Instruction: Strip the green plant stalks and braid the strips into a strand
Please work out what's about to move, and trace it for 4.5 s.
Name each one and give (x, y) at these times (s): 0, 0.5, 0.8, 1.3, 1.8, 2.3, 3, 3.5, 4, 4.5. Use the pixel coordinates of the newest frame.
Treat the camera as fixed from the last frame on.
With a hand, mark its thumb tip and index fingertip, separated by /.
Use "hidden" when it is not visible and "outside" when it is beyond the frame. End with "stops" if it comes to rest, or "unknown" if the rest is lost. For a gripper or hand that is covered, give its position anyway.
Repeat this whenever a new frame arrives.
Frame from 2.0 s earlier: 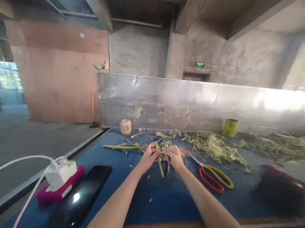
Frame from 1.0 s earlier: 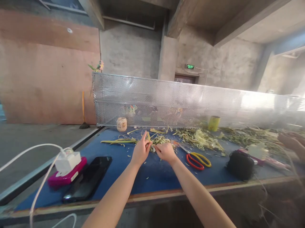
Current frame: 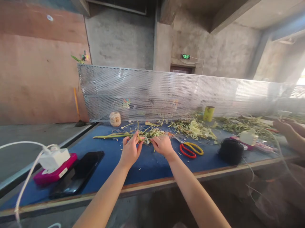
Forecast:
right hand: (151, 139)/(154, 143) (150, 139)/(154, 143) (150, 139)/(154, 143) (150, 139)/(154, 143) (150, 139)/(154, 144) (152, 139)/(155, 143) (153, 139)/(156, 144) (147, 146)/(149, 147) (148, 144)/(150, 144) (148, 142)/(149, 144)

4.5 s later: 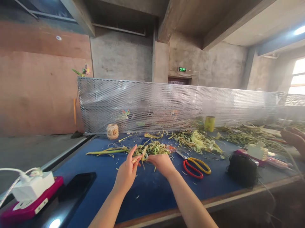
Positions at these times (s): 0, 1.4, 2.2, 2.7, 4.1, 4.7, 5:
braided strand of green plant strips: (143, 158) (143, 146) (147, 149) (148, 148) (149, 144) (145, 144) (143, 144)
left hand: (138, 158)/(136, 146) (141, 141)/(135, 129) (148, 151)/(138, 135) (151, 153)/(141, 140) (152, 147)/(143, 133) (145, 144)/(135, 137) (143, 143)/(132, 137)
right hand: (148, 160)/(148, 162) (141, 150)/(141, 150) (147, 149)/(146, 148) (148, 145)/(147, 148) (150, 141)/(145, 141) (150, 148)/(146, 145) (145, 151)/(149, 147)

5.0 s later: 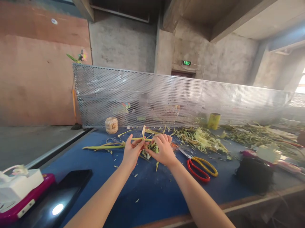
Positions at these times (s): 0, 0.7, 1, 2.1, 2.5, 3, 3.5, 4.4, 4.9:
braided strand of green plant strips: (145, 141) (147, 143) (148, 142) (148, 146) (150, 145) (148, 143) (148, 145) stops
left hand: (144, 140)/(132, 132) (149, 144)/(138, 130) (149, 144)/(138, 130) (149, 146)/(139, 133) (149, 148)/(139, 131) (148, 143)/(138, 131) (150, 148)/(139, 132) (150, 147)/(141, 133) (153, 149)/(145, 136)
right hand: (147, 149)/(151, 144) (153, 142)/(149, 144) (153, 142)/(152, 143) (151, 148)/(148, 147) (149, 148)/(152, 153) (151, 145)/(148, 144) (150, 147)/(147, 148) stops

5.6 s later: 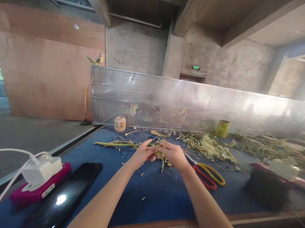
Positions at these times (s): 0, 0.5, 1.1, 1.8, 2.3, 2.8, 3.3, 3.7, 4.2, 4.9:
left hand: (158, 148)/(152, 139) (158, 147)/(153, 140) (156, 149)/(152, 141) (160, 153)/(151, 139) (157, 147)/(146, 132) (157, 147)/(149, 131) (156, 146)/(150, 132) (158, 147)/(151, 130) (157, 144)/(147, 128) (158, 146)/(147, 126)
right hand: (162, 148)/(156, 148) (157, 153)/(155, 151) (157, 154)/(158, 156) (161, 151)/(159, 152) (161, 149)/(158, 149) (160, 150)/(159, 150) (160, 147)/(159, 148) (160, 148)/(158, 150) (162, 144)/(160, 146) (161, 145)/(164, 138)

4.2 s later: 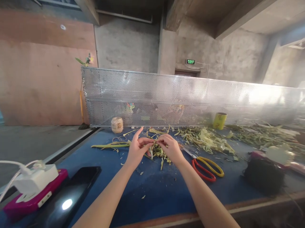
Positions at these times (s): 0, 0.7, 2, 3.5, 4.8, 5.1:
left hand: (153, 142)/(142, 127) (155, 144)/(142, 125) (154, 143)/(143, 127) (152, 141)/(144, 130) (159, 149)/(149, 133) (162, 150)/(152, 137)
right hand: (158, 142)/(157, 144) (157, 143)/(161, 136) (154, 143)/(156, 144) (156, 141)/(157, 140) (153, 146)/(153, 144) (154, 144)/(155, 144)

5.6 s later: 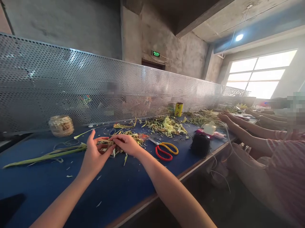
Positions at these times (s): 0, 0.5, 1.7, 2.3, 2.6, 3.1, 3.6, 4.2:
braided strand of green plant strips: (110, 142) (109, 140) (111, 143) (114, 144) stops
left hand: (115, 146)/(95, 128) (115, 144)/(96, 128) (114, 144)/(100, 131) (119, 147)/(113, 134) (118, 146)/(119, 139) (120, 147)/(119, 137) (113, 142)/(103, 133) (115, 144)/(96, 129)
right hand: (113, 140)/(107, 142) (113, 141)/(113, 131) (114, 145)/(120, 151) (116, 141)/(121, 147) (115, 142)/(118, 149) (118, 137)/(124, 144) (110, 145)/(112, 143) (112, 141)/(114, 148)

